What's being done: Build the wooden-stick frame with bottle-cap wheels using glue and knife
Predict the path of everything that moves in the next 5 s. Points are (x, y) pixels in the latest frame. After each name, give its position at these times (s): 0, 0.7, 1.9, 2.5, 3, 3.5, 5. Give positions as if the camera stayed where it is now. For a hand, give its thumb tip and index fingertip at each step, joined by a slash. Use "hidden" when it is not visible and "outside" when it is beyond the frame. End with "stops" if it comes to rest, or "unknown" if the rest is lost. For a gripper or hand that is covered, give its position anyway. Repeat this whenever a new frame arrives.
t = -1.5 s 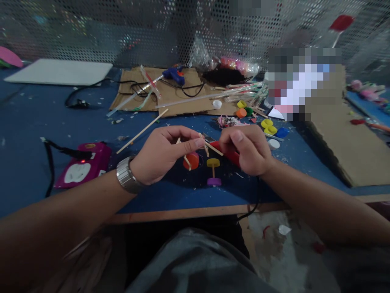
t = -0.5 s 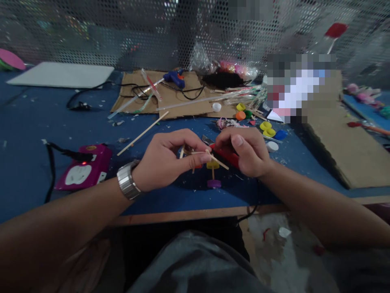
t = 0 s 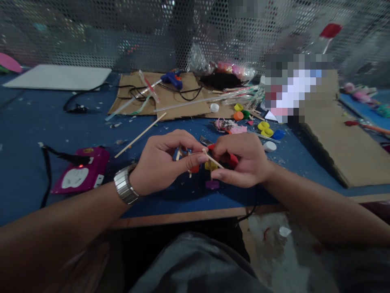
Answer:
short wooden stick: (214, 161) (214, 162) (217, 163) (216, 161) (215, 161) (214, 160) (216, 140)
wooden stick frame with orange cap wheel: (190, 160) (192, 160) (191, 159) (190, 157) (191, 157) (191, 156) (185, 143)
left hand: (210, 158)/(204, 155) (211, 163)/(212, 157) (212, 161)/(208, 156) (211, 157)/(208, 155) (210, 160)/(209, 156) (209, 160)/(208, 156) (192, 141)/(194, 135)
right hand: (210, 179)/(220, 168) (210, 167)/(222, 173) (224, 162)/(226, 167) (238, 146)/(226, 161) (219, 174)/(227, 170) (208, 169)/(223, 174) (212, 145)/(219, 154)

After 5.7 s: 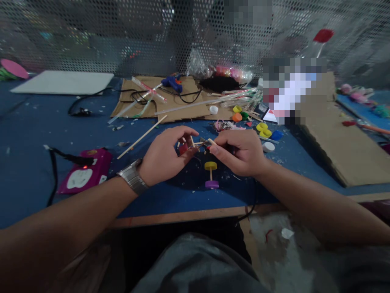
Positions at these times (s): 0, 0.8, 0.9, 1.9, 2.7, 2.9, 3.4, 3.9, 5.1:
red utility knife: (222, 151) (222, 151) (222, 151) (221, 153) (217, 151) (218, 149) (220, 142) (222, 147) (219, 151)
short wooden stick: (213, 143) (212, 144) (212, 144) (206, 151) (197, 146) (194, 142) (193, 144) (191, 141) (193, 139)
left hand: (197, 148)/(197, 137) (193, 145)/(193, 135) (193, 145)/(193, 135) (205, 154)/(206, 150) (197, 139)/(196, 140) (195, 135)/(195, 138) (195, 136)/(198, 134) (196, 137)/(192, 127) (195, 138)/(196, 141)
right hand: (210, 148)/(215, 155) (209, 150)/(215, 156) (209, 150)/(215, 157) (203, 157)/(213, 161) (208, 154)/(208, 144) (210, 151)/(207, 140) (212, 143)/(208, 126) (215, 150)/(207, 135) (207, 157)/(202, 142)

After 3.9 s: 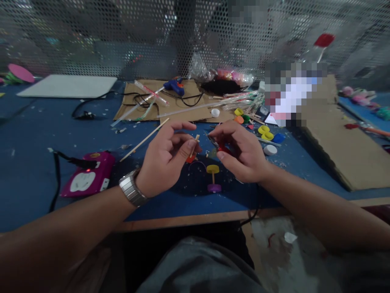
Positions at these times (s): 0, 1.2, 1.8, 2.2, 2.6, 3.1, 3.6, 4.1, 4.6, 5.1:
red utility knife: (225, 151) (222, 154) (221, 155) (221, 159) (220, 159) (219, 156) (213, 162) (208, 171) stops
short wooden stick: (194, 145) (196, 143) (196, 143) (195, 143) (195, 144) (193, 141) (203, 160) (201, 165) stops
left hand: (199, 141)/(195, 131) (198, 141)/(199, 145) (199, 153)/(206, 137) (203, 158)/(208, 136) (196, 146)/(201, 138) (193, 139)/(194, 141) (204, 160)/(201, 173) (201, 171)/(199, 176) (217, 184)/(200, 174) (216, 183)/(199, 175)
right hand: (218, 153)/(210, 139) (210, 160)/(205, 146) (210, 160)/(204, 148) (209, 163)/(202, 145) (207, 160)/(202, 149) (211, 153)/(208, 141) (209, 172)/(211, 171) (207, 177)/(209, 175) (209, 176)/(212, 176) (210, 177)/(215, 179)

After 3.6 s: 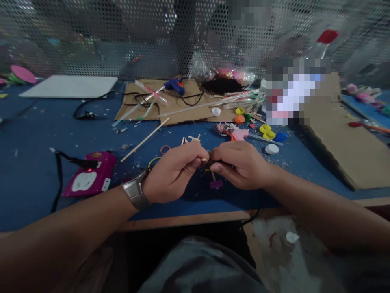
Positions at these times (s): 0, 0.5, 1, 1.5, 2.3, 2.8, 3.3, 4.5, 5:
red utility knife: (214, 161) (209, 170) (209, 170) (209, 170) (208, 166) (209, 161) (214, 160) (218, 160) (211, 163)
left hand: (205, 160)/(202, 172) (202, 171)/(200, 175) (218, 184)/(201, 173) (217, 183)/(200, 174) (215, 174)/(196, 170) (214, 167)/(195, 165) (214, 162)/(196, 164) (199, 161)/(199, 164) (196, 162)/(204, 162)
right hand: (210, 171)/(212, 170) (208, 177)/(210, 175) (210, 175)/(213, 176) (211, 176)/(217, 178) (207, 169)/(207, 175) (207, 161)/(206, 170) (208, 155)/(209, 166) (212, 153)/(214, 166) (207, 163)/(213, 172)

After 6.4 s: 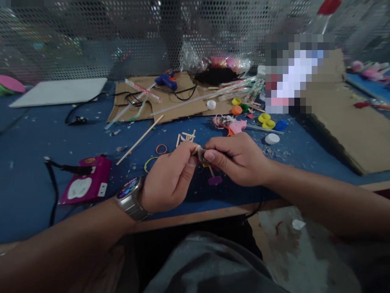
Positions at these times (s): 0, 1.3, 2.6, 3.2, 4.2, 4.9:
red utility knife: (208, 159) (226, 151) (228, 158) stops
pink hot glue gun: (233, 125) hidden (233, 131) (239, 108) (247, 117) (242, 125)
short wooden stick: (195, 151) (181, 129) (178, 138) (179, 129) (160, 125) (144, 122)
wooden stick frame with orange cap wheel: (187, 139) (187, 139) (187, 139) (181, 145) (184, 136) (177, 133)
left hand: (197, 157)/(202, 163) (185, 131)/(193, 141) (188, 135)/(194, 134) (187, 141)/(187, 116) (184, 135)/(174, 112) (177, 135)/(163, 104)
right hand: (203, 157)/(210, 167) (205, 140)/(204, 128) (225, 125)/(245, 136) (233, 112)/(235, 119) (230, 129)/(231, 135) (224, 144)/(227, 141)

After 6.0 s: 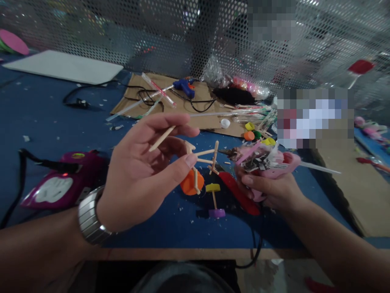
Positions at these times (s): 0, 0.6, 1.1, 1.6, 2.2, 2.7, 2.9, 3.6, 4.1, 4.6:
pink hot glue gun: (264, 161) (263, 161) (265, 160) (266, 159) (268, 162) (269, 164) (271, 167) (271, 165) (272, 167) (264, 178)
wooden stick frame with orange cap wheel: (199, 164) (198, 162) (199, 161) (200, 160) (202, 158) (201, 156) (201, 156) (201, 157) (202, 157) (202, 162)
left hand: (194, 159)/(191, 122) (192, 158)/(189, 121) (194, 158)/(191, 123) (194, 153)/(190, 124) (196, 152)/(187, 125) (192, 149)/(183, 124) (193, 150)/(184, 124) (192, 150)/(183, 127) (195, 151)/(186, 128) (199, 154)/(192, 132)
right hand: (240, 178)/(242, 173) (241, 178)/(242, 171) (243, 178)/(241, 170) (249, 176)/(250, 179) (250, 181)/(248, 185) (247, 181)/(241, 174) (243, 181)/(235, 170) (242, 175)/(253, 192) (245, 180)/(238, 174) (245, 200)/(237, 181)

